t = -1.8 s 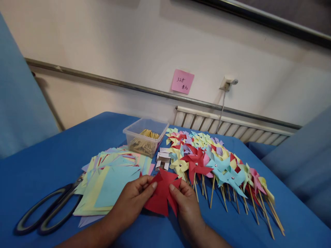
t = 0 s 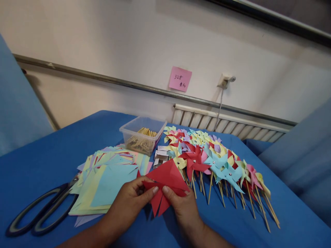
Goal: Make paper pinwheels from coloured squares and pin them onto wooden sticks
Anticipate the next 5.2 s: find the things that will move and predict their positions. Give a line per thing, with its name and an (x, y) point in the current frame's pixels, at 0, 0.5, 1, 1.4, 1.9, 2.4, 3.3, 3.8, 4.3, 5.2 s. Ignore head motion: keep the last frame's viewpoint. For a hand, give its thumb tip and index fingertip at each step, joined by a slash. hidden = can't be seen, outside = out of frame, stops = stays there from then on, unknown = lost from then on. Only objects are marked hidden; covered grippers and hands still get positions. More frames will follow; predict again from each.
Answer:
red paper square (pinwheel head): (165, 185) (165, 185) (165, 185) (165, 186) (163, 187) (155, 182) (154, 183) (150, 181) (152, 184) (153, 186)
left hand: (161, 188)/(159, 189) (160, 186)/(160, 187) (162, 188)/(161, 185) (161, 189)/(162, 186) (160, 183)/(166, 193) (156, 178)/(164, 187) (158, 183)/(159, 194) (155, 180)/(157, 174) (157, 183)/(159, 182) (162, 191)/(160, 189)
right hand: (164, 188)/(163, 177) (165, 187)/(163, 178) (165, 189)/(164, 176) (162, 193)/(161, 179) (163, 192)/(160, 186) (157, 195)/(155, 203) (165, 187)/(152, 211) (165, 199)/(163, 186) (163, 195)/(160, 199) (162, 196)/(162, 202)

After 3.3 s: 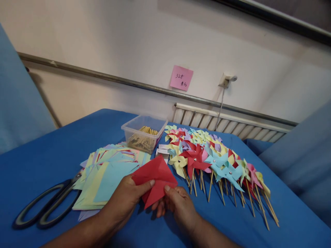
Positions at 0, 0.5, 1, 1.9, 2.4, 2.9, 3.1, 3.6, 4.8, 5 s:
red paper square (pinwheel head): (155, 180) (151, 177) (153, 181) (154, 183) (158, 186) (158, 199) (160, 195) (163, 186) (155, 181) (156, 181)
left hand: (159, 179)/(160, 191) (156, 177)/(158, 171) (158, 180)/(160, 179) (163, 187)/(161, 186) (162, 188)/(162, 187) unknown
right hand: (166, 184)/(153, 207) (166, 195)/(164, 182) (164, 192)/(161, 195) (163, 192)/(162, 198) (164, 188)/(170, 176) (156, 195)/(161, 185) (161, 189)/(165, 180) (169, 182)/(172, 175) (158, 197)/(159, 202) (161, 192)/(163, 199)

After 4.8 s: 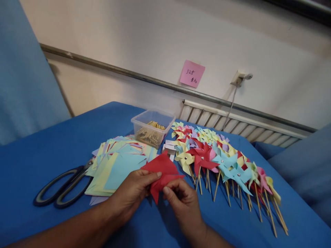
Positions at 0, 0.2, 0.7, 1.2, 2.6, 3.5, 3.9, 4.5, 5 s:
red paper square (pinwheel head): (162, 174) (163, 174) (164, 175) (165, 176) (170, 188) (163, 173) (162, 173) (164, 178) (166, 180)
left hand: (164, 172)/(160, 184) (166, 175)/(159, 187) (169, 177)/(167, 187) (168, 177)/(167, 189) (172, 190)/(169, 181) (161, 170)/(165, 164) (159, 170)/(163, 164) (165, 178)/(167, 171) (168, 180)/(168, 179)
right hand: (165, 190)/(165, 194) (167, 185)/(169, 192) (169, 179)/(172, 189) (169, 180)/(172, 190) (170, 186)/(172, 178) (177, 179)/(180, 169) (173, 191)/(171, 178) (168, 188)/(168, 193) (169, 183)/(174, 192)

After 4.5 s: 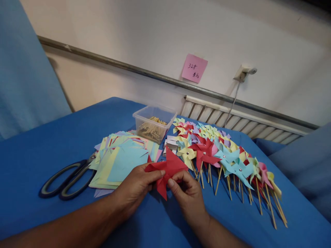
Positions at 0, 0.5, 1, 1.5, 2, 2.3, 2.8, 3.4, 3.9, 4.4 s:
red paper square (pinwheel head): (167, 172) (168, 174) (169, 174) (168, 173) (169, 190) (174, 175) (168, 171) (166, 170) (168, 173) (169, 173)
left hand: (168, 171)/(170, 165) (171, 173)/(170, 173) (172, 175)/(172, 171) (171, 173)/(169, 169) (172, 189)/(169, 180) (174, 175)/(172, 170) (168, 167)/(170, 167) (166, 167)/(167, 166) (170, 171)/(168, 172) (171, 173)/(169, 175)
right hand: (170, 181)/(171, 186) (171, 176)/(176, 185) (171, 178)/(175, 185) (177, 174)/(181, 166) (169, 184)/(171, 176) (177, 169)/(182, 166) (185, 169)/(184, 162) (173, 180)/(173, 181) (174, 176)/(176, 183) (175, 176)/(177, 183)

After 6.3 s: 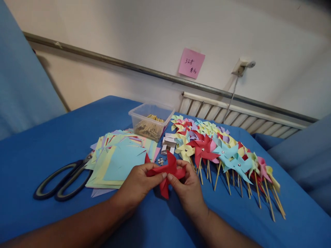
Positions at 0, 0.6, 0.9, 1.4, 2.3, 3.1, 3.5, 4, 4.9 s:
red paper square (pinwheel head): (167, 173) (167, 177) (149, 152) (146, 149) (151, 152) stops
left hand: (170, 174)/(166, 175) (167, 180)/(153, 185) (152, 153)/(148, 154) (148, 147)/(146, 149) (153, 152)/(150, 154) (155, 154)/(151, 156) stops
right hand: (169, 174)/(174, 163) (169, 179)/(173, 165) (176, 166)/(175, 163) (164, 169)/(159, 163) (162, 170)/(160, 171) (166, 169)/(163, 167) (163, 170)/(161, 170) (165, 172)/(163, 173) (166, 177)/(164, 180)

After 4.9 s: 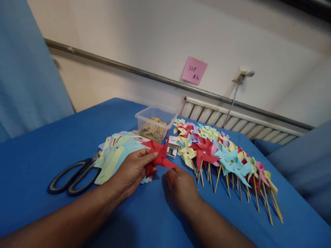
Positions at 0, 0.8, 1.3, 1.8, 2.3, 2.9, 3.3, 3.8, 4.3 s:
red paper square (pinwheel head): (158, 154) (158, 155) (166, 162) (167, 165) (167, 165) (168, 165) (168, 166) (171, 169) (172, 168)
left hand: (160, 155)/(157, 157) (159, 154)/(154, 160) (167, 163)/(162, 170) (170, 167)/(166, 171) (169, 167)/(163, 172) (168, 170)/(170, 167) (167, 171)/(171, 167) (166, 172)/(170, 168) (167, 173)/(169, 171)
right hand: (169, 177)/(167, 180) (171, 176)/(169, 177) (171, 173)/(169, 175) (174, 171)/(172, 172) (174, 171)/(172, 173) (173, 171)/(171, 174) (173, 170)/(180, 160) (170, 172)/(171, 167) (171, 169)/(171, 165)

